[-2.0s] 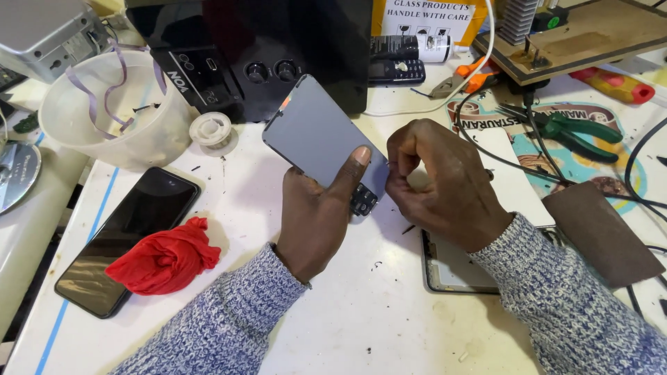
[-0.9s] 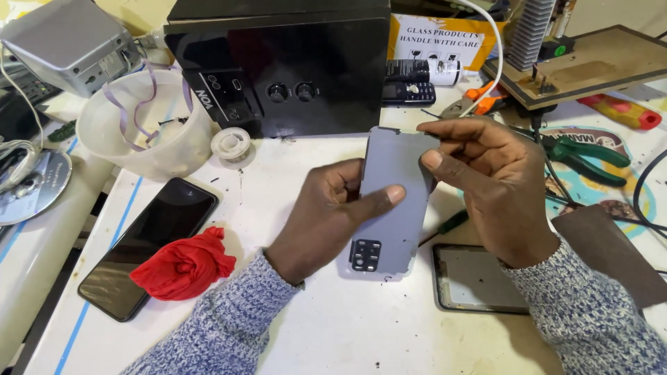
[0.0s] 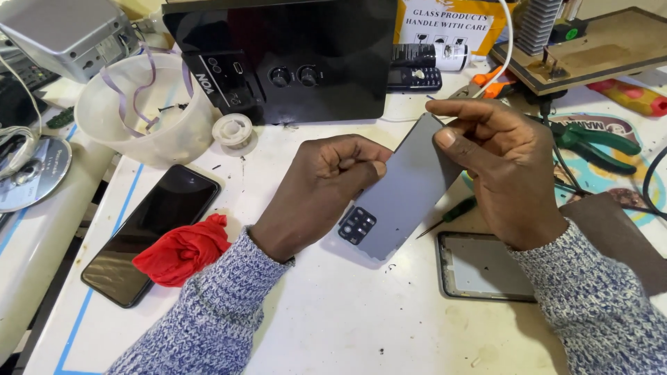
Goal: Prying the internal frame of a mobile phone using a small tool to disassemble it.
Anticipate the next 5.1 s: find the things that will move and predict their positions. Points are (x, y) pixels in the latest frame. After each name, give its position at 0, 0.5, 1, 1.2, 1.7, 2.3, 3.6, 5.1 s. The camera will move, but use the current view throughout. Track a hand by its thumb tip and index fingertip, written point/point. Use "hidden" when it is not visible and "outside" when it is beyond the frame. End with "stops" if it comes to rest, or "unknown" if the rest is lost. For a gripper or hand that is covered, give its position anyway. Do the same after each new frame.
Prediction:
grey-blue phone back cover: (402, 190) (414, 204) (410, 214) (409, 213) (401, 162) (354, 153) (353, 154) (348, 152)
left hand: (380, 164)/(396, 171) (406, 194)/(407, 177) (406, 200)/(398, 183) (409, 197)/(405, 188) (379, 171)/(378, 135) (385, 150)/(390, 142) (376, 150)/(378, 156) (372, 146)/(374, 155)
right hand: (440, 134)/(436, 107) (402, 169)/(407, 118) (401, 158)/(401, 143) (395, 175)/(397, 137) (447, 124)/(459, 119) (397, 158)/(407, 174) (394, 186)/(401, 192) (391, 183)/(419, 180)

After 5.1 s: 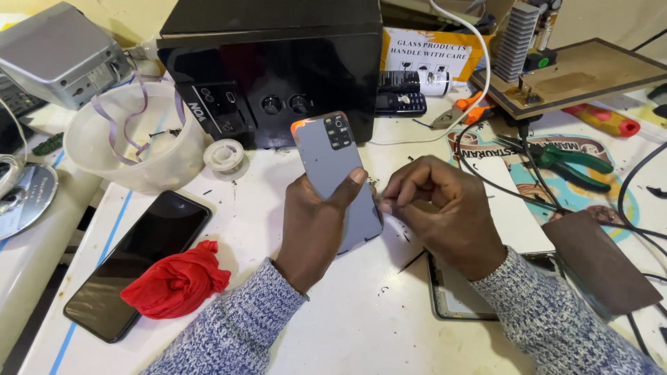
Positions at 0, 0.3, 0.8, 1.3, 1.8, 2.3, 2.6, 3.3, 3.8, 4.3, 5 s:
grey-blue phone back cover: (338, 177) (337, 172) (354, 175) (341, 167) (373, 175) (346, 165) (343, 163) (322, 160) (334, 166) (336, 162) (327, 162)
left hand: (361, 171)/(363, 180) (363, 170)/(364, 180) (376, 185)/(377, 191) (366, 173)/(365, 167) (387, 189)/(381, 178) (367, 176)/(362, 188) (362, 173)/(359, 180) (356, 160)/(347, 155) (362, 163)/(351, 160) (364, 164)/(359, 154) (352, 159)/(347, 150)
right hand: (380, 206)/(407, 204) (380, 206)/(407, 202) (386, 201)/(415, 202) (389, 202)/(419, 197) (387, 190)/(423, 199) (385, 198)/(420, 193) (391, 203)/(425, 194) (430, 185)/(407, 192) (400, 176)/(395, 165) (385, 189)/(383, 191) (388, 185)/(380, 196)

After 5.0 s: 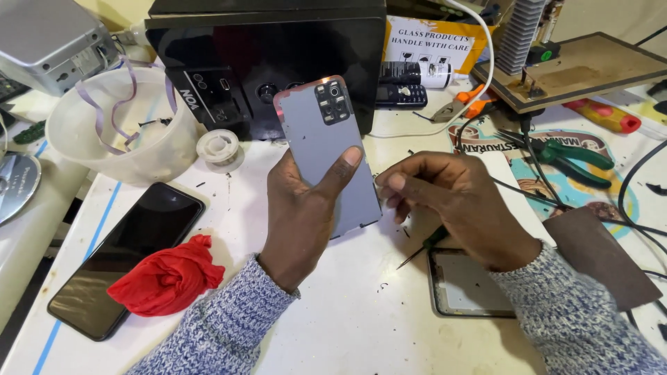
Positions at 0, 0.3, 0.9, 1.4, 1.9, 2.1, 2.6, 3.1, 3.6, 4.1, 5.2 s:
grey-blue phone back cover: (327, 154) (329, 161) (336, 171) (342, 165) (344, 168) (345, 170) (345, 170) (345, 171) (347, 172) (346, 171) (338, 156)
green-handled precision screwdriver: (435, 237) (440, 233) (483, 187) (457, 163) (452, 171) (452, 175) (455, 176) (456, 177) (454, 175) (454, 175) (438, 204)
left hand: (354, 150)/(348, 142) (344, 147)/(340, 127) (340, 148)/(334, 137) (387, 207)/(336, 145) (387, 206)/(342, 143) (384, 210)/(343, 147) (387, 211)/(347, 153) (393, 213)/(350, 152) (393, 212)/(349, 156) (394, 211)/(350, 155) (361, 175)/(346, 143)
right hand: (390, 178)/(382, 190) (430, 248)/(420, 237) (451, 171)/(440, 150) (406, 182)/(406, 182) (397, 191)/(397, 189) (393, 200)/(400, 193) (399, 193)/(402, 191) (399, 198)/(406, 193) (393, 199)/(403, 194) (393, 199)/(402, 194) (390, 201)/(388, 191)

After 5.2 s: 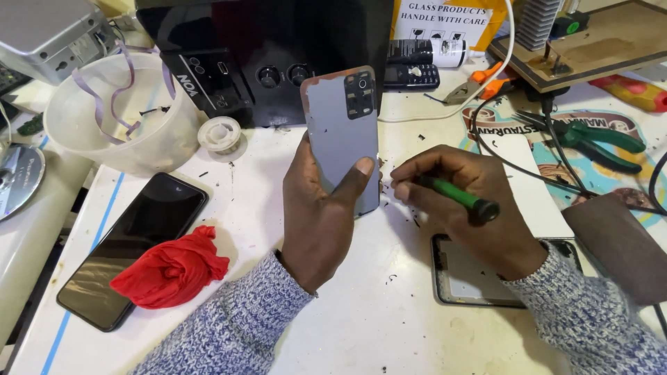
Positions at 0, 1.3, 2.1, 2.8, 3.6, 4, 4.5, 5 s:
grey-blue phone back cover: (342, 141) (316, 126) (330, 119) (346, 127) (344, 130) (346, 130) stops
green-handled precision screwdriver: (450, 192) (458, 220) (477, 143) (467, 143) stops
left hand: (367, 162)/(351, 127) (345, 140)/(313, 101) (363, 154)/(346, 116) (375, 166)/(356, 126) (375, 165)/(355, 129) (375, 167)/(357, 131) stops
right hand: (398, 189)/(396, 178) (414, 209)/(411, 210) (423, 156)/(412, 144) (406, 162)/(411, 158) (409, 163)/(418, 161) (408, 164)/(413, 166) stops

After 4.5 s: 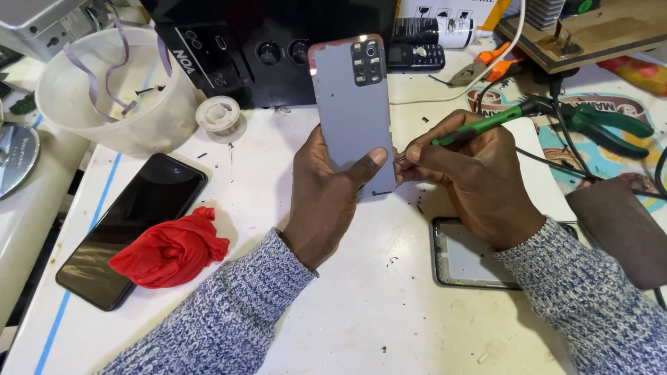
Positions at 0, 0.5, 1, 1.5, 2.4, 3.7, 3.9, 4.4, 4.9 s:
grey-blue phone back cover: (352, 115) (351, 114) (351, 113) (354, 116) (352, 115) (340, 103) (341, 97) (394, 108) (381, 102)
green-handled precision screwdriver: (472, 128) (476, 127) (479, 127) (476, 128) (482, 126) (485, 128) (455, 177) (457, 174) (474, 159)
left hand: (381, 151)/(362, 118) (381, 150)/(362, 114) (381, 151)/(363, 111) (383, 155)/(363, 115) (384, 153)/(360, 112) (371, 135)/(352, 101) (371, 132)/(356, 102) (397, 145)/(391, 131) (394, 141)/(383, 113)
right hand: (410, 149)/(418, 150) (412, 145)/(418, 150) (416, 144)/(424, 146) (413, 151)/(413, 150) (416, 146)/(421, 149) (420, 140)/(424, 130) (395, 159)/(399, 149) (406, 154)/(420, 166) (412, 162)/(427, 167)

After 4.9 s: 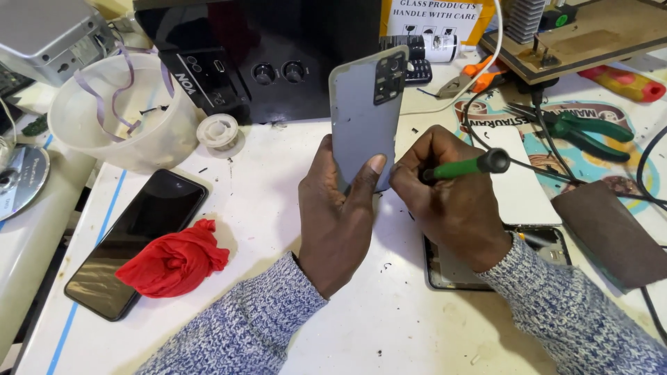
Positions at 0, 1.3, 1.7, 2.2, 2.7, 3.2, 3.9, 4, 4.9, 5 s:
grey-blue phone back cover: (366, 119) (343, 94) (344, 98) (346, 103) (343, 101) (348, 107) (345, 105) stops
green-handled precision screwdriver: (456, 169) (477, 135) (467, 134) (464, 137) (466, 135) (462, 142) stops
left hand: (378, 154)/(369, 128) (379, 156)/(350, 117) (381, 157)/(352, 116) (378, 159)/(351, 129) (382, 157)/(355, 126) (380, 161)/(351, 130) (377, 160)/(350, 137) stops
right hand: (399, 173)/(413, 177) (419, 135)/(412, 121) (405, 148)/(413, 141) (398, 150)/(416, 146) (404, 144)/(415, 143) (399, 153)/(414, 153) stops

